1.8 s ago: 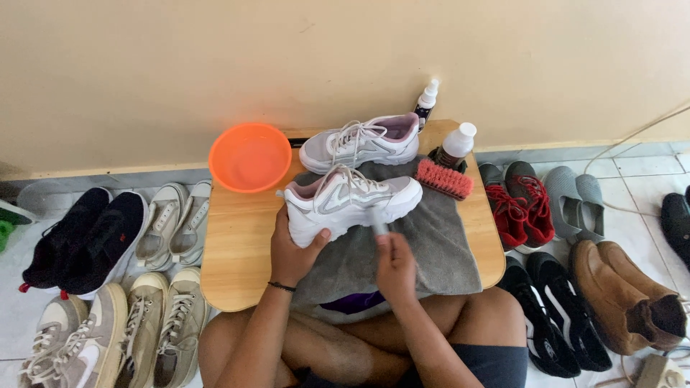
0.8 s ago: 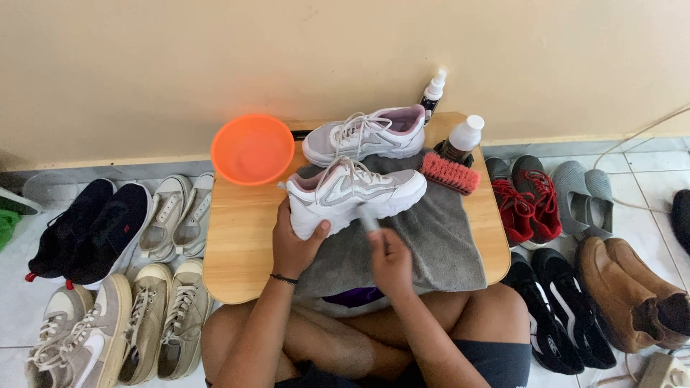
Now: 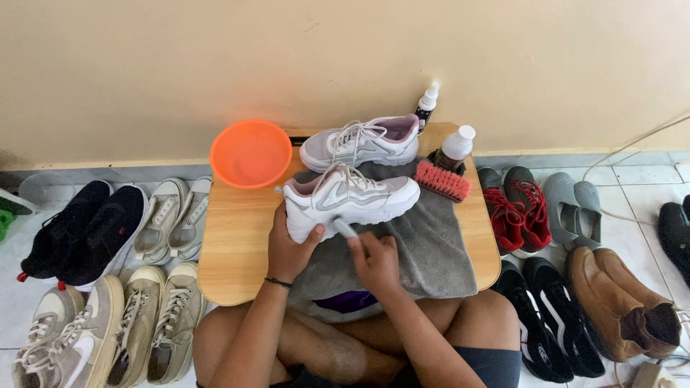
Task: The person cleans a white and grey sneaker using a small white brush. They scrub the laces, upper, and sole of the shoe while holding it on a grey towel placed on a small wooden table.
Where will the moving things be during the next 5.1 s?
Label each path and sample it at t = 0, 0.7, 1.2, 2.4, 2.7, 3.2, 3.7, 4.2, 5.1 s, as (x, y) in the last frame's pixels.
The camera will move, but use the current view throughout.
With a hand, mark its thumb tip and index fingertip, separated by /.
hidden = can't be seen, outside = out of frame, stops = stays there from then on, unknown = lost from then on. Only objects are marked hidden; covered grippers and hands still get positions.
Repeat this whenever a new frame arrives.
white and grey sneaker: (349, 202) (349, 200) (349, 201) (349, 195) (352, 198) (358, 180) (360, 180) (358, 173) (358, 170)
small white brush: (347, 232) (356, 223) (355, 224) (361, 216) (350, 223) (363, 205) (372, 194) stops
left hand: (326, 225)/(293, 195) (325, 224)/(294, 197) (326, 226)/(293, 196) (325, 221)/(294, 192) (323, 209)/(297, 189) (327, 182)/(305, 172) (327, 182)/(303, 170) (322, 169)/(307, 166) (322, 172)/(314, 164)
right hand: (351, 239)/(356, 248) (359, 236)/(358, 240) (361, 234)/(358, 243) (369, 231)/(358, 234) (359, 235)/(352, 238) (376, 211)/(367, 217) (385, 207)/(373, 204) (376, 210)/(373, 196) (376, 212)/(379, 190)

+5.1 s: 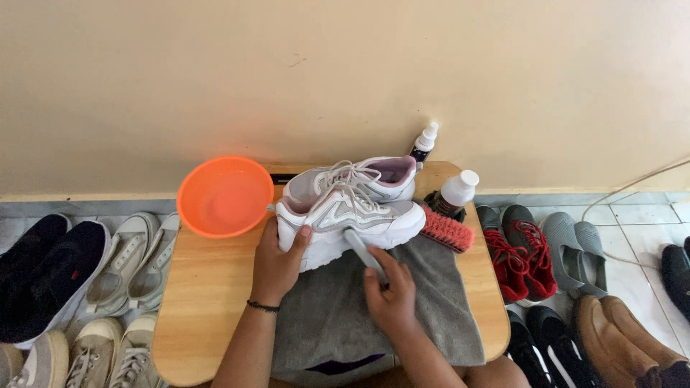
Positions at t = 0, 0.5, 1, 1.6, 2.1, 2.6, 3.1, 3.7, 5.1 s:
white and grey sneaker: (348, 225) (346, 221) (347, 224) (341, 224) (342, 224) (344, 230) (349, 241) (355, 244) (347, 248)
small white brush: (364, 252) (352, 252) (360, 250) (368, 226) (396, 222) (394, 214) (395, 218) (393, 225) (378, 233)
left hand: (306, 228)/(297, 216) (304, 226)/(298, 212) (305, 228)/(296, 215) (305, 220)/(295, 216) (312, 230)/(296, 213) (323, 243)/(304, 211) (324, 268)/(304, 220) (336, 269)/(324, 226) (332, 251)/(333, 242)
right hand: (367, 273)/(371, 248) (363, 275)/(358, 252) (363, 273)/(365, 246) (384, 203)/(395, 219) (414, 191)/(422, 214) (418, 191)/(424, 214) (415, 190)/(425, 214) (410, 199)/(416, 215) (372, 231)/(391, 223)

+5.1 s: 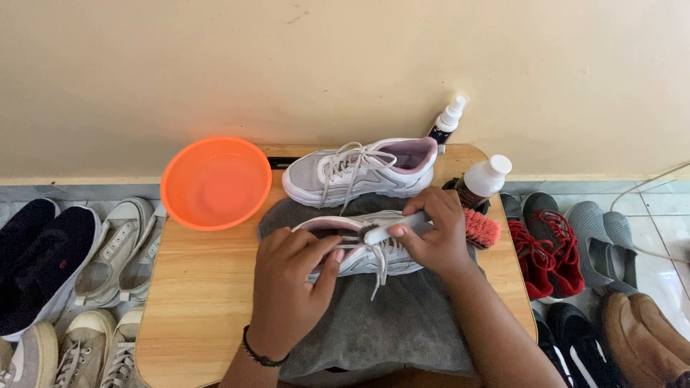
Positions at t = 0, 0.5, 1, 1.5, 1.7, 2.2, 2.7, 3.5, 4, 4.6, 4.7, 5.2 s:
small white brush: (392, 228) (396, 226) (385, 247) (373, 249) (398, 224) (375, 260) (374, 243) (376, 237) (397, 218) (403, 254) stops
left hand: (339, 253)/(340, 242) (339, 262)/(349, 252) (339, 257)/(352, 252) (341, 263)/(354, 252) (340, 258)/(352, 254) (342, 260)/(355, 256) (341, 261)/(353, 255) (337, 260)/(346, 255) (335, 254)/(346, 253) (315, 253)/(314, 237) (308, 249)/(305, 235) (303, 240)/(296, 223)
right hand: (386, 226)/(408, 217) (387, 226)/(417, 219) (378, 253)/(402, 234) (362, 259)/(389, 237) (389, 228)/(412, 219) (364, 270)/(391, 244) (366, 254)/(390, 232) (366, 248)/(394, 226) (390, 219)/(410, 215) (376, 234)/(382, 235) stops

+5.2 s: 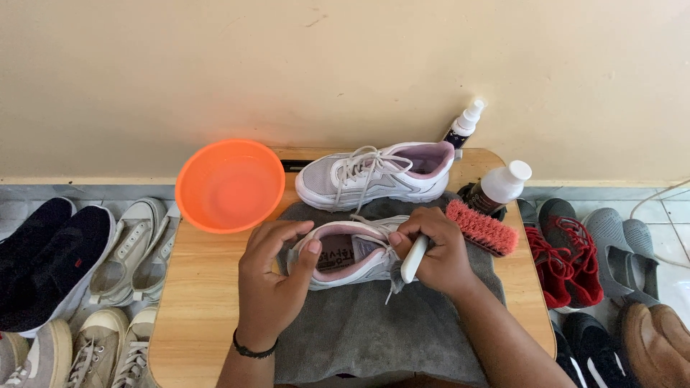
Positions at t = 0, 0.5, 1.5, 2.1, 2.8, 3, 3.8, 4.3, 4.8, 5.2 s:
white and grey sneaker: (360, 253) (365, 253) (375, 250) (379, 250) (376, 251) (380, 251) (387, 250) (379, 252) (375, 255) (384, 258)
small white brush: (414, 259) (415, 244) (411, 237) (440, 222) (406, 255) (434, 234) (431, 241) (459, 221) (460, 222) (456, 225)
left hand: (318, 245)/(310, 228) (357, 290)/(328, 221) (353, 277)/(336, 233) (353, 274)/(335, 234) (354, 275)/(337, 235) (354, 275)/(335, 235) (369, 267)/(349, 237) (349, 266)/(313, 211) (347, 315)/(320, 226) (357, 307)/(340, 235)
right hand: (390, 239)/(398, 241) (400, 225)/(408, 229) (418, 212)/(432, 223) (457, 196)/(469, 211) (416, 225)/(432, 236) (449, 210)/(460, 217) (442, 215)/(455, 222) (485, 189)/(483, 212) stops

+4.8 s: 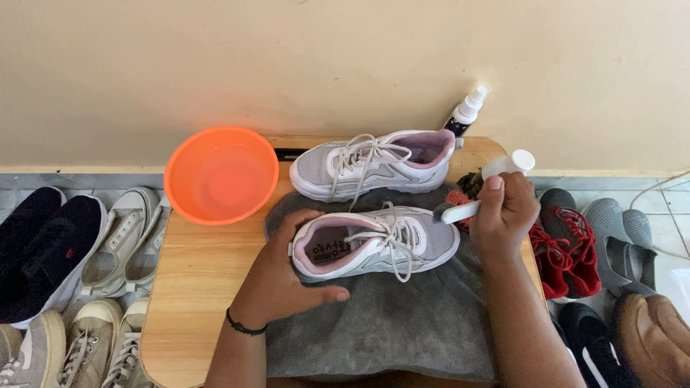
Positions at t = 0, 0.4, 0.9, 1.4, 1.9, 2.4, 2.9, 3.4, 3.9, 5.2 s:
white and grey sneaker: (375, 244) (384, 247) (387, 249) (389, 257) (391, 277) stops
small white brush: (463, 211) (458, 215) (451, 218) (431, 222) (361, 247) (364, 244) (368, 218) (360, 241) (369, 240) (363, 225)
left hand: (346, 305)/(320, 215) (356, 296)/(340, 223) (361, 293)/(347, 227) (362, 287)/(348, 230) (364, 300)/(362, 240) (368, 293)/(362, 243) (367, 294)/(361, 245) (367, 296)/(362, 247) (367, 296)/(360, 243) (367, 296)/(358, 252)
right hand: (493, 177)/(486, 199) (489, 181)/(481, 201) (475, 181)/(474, 202) (446, 192)/(451, 201) (356, 229)/(382, 226) (362, 210)/(387, 222) (380, 192)/(396, 202) (359, 210)/(384, 221) (367, 205)/(395, 220) (360, 202)/(395, 208)

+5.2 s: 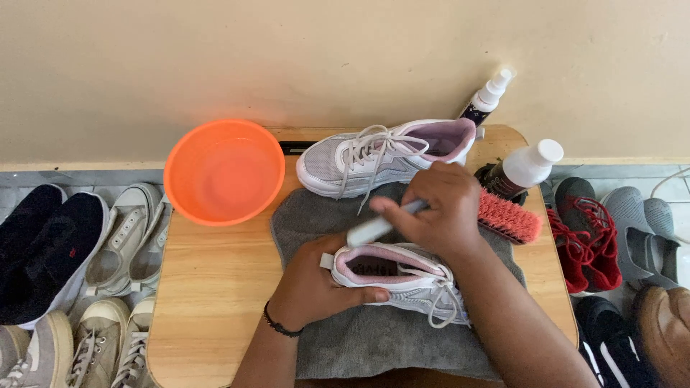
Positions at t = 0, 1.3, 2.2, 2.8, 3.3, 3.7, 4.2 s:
small white brush: (376, 227) (374, 223) (372, 221) (374, 232) (376, 215) (379, 223) (371, 242)
right hand: (372, 202)/(410, 208) (371, 203)/(410, 210) (380, 194)/(405, 207) (386, 201)/(405, 213) (390, 183)/(412, 200) (392, 187)/(414, 206) (363, 215)/(399, 219)

